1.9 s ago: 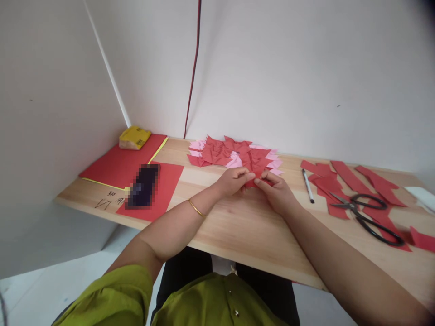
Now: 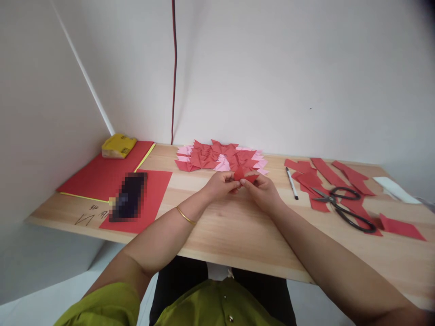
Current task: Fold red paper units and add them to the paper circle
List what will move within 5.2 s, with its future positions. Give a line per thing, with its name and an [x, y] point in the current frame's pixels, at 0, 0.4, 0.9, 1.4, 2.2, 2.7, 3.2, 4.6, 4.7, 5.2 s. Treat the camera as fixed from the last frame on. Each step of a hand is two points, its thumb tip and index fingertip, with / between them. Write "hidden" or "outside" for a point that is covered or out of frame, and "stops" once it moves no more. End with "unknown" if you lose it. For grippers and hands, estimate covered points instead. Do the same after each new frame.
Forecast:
left hand: [244, 184]/[241, 184] [238, 180]/[235, 181] [239, 182]/[234, 183] [241, 179]/[236, 180] [236, 190]/[237, 187] [242, 189]/[240, 187] [243, 187]/[239, 186] [240, 184]/[238, 187] [240, 183]/[238, 185] [239, 178]/[238, 182]
right hand: [242, 181]/[242, 182] [254, 171]/[252, 167] [243, 185]/[240, 183] [244, 183]/[243, 183] [245, 186]/[242, 184] [245, 182]/[246, 182] [244, 182]/[247, 180] [245, 181]/[250, 173] [245, 181]/[249, 174] [244, 181]/[244, 175]

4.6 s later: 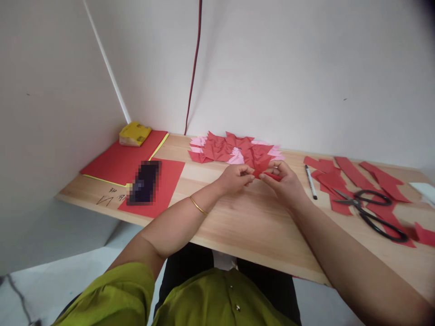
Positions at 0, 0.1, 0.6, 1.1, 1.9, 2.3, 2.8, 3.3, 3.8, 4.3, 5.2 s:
small folded red paper unit: [260, 169] [262, 168] [263, 171] [263, 175] [261, 177] [258, 179] [255, 181] [252, 182] stops
right hand: [261, 175]/[267, 168] [261, 175]/[266, 168] [260, 175]/[260, 169] [259, 174]/[257, 172] [259, 174]/[261, 174] [258, 176]/[257, 174] [257, 177]/[257, 174] [256, 178]/[254, 175] [256, 179]/[255, 176] [256, 180]/[255, 177] [256, 182]/[252, 180]

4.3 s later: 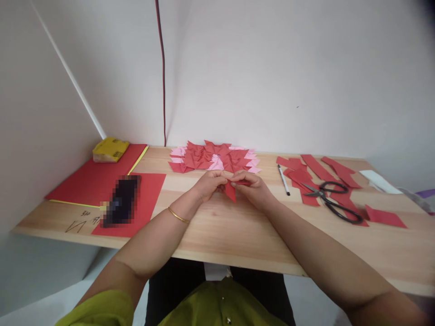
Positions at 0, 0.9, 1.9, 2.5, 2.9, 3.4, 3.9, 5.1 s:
small folded red paper unit: [230, 189] [229, 191] [230, 183] [236, 182] [237, 178] stops
right hand: [233, 185]/[232, 182] [233, 187]/[229, 185] [235, 182]/[235, 166] [234, 179]/[233, 184] [234, 179]/[232, 181] [235, 181]/[233, 184] [235, 179]/[234, 181] [235, 181]/[236, 186]

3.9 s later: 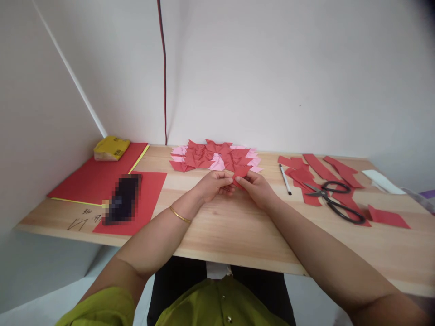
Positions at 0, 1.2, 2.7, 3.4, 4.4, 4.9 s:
small folded red paper unit: [239, 175] [239, 176] [238, 176] [238, 175] [237, 176] [232, 183]
right hand: [236, 178]/[235, 180] [236, 179]/[237, 185] [236, 178]/[238, 182] [235, 179]/[238, 183] [237, 179]/[242, 186] [234, 181]/[236, 185]

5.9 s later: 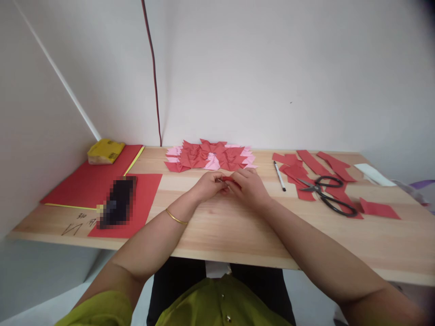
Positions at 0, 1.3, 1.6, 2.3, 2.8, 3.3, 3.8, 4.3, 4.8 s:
small folded red paper unit: [228, 180] [231, 175] [228, 172] [233, 170] [230, 169] [230, 172] [229, 172] [233, 174] [229, 174]
left hand: [232, 184]/[232, 183] [232, 182]/[229, 182] [228, 178]/[221, 178] [226, 173]/[229, 177] [224, 174]/[223, 168] [229, 176]/[224, 176] stops
right hand: [228, 181]/[231, 184] [231, 176]/[240, 184] [232, 178]/[232, 176] [234, 176]/[232, 175] [234, 176]/[232, 169] [232, 174]/[234, 175] [233, 174]/[231, 177] [235, 175]/[234, 165] [232, 182]/[229, 178]

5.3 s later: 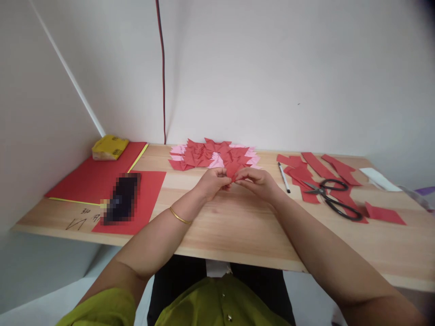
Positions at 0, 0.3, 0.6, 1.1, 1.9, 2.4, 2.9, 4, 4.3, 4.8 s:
small folded red paper unit: [232, 173] [234, 172] [235, 171] [233, 171] [233, 175] [241, 178] [242, 185] [241, 175] stops
right hand: [237, 182]/[235, 181] [237, 181]/[238, 180] [239, 179]/[243, 175] [239, 177]/[237, 170] [239, 179]/[235, 174] [238, 178]/[237, 175] [238, 182]/[238, 181] [239, 176]/[237, 177] [246, 168]/[240, 179] [244, 168]/[238, 179]

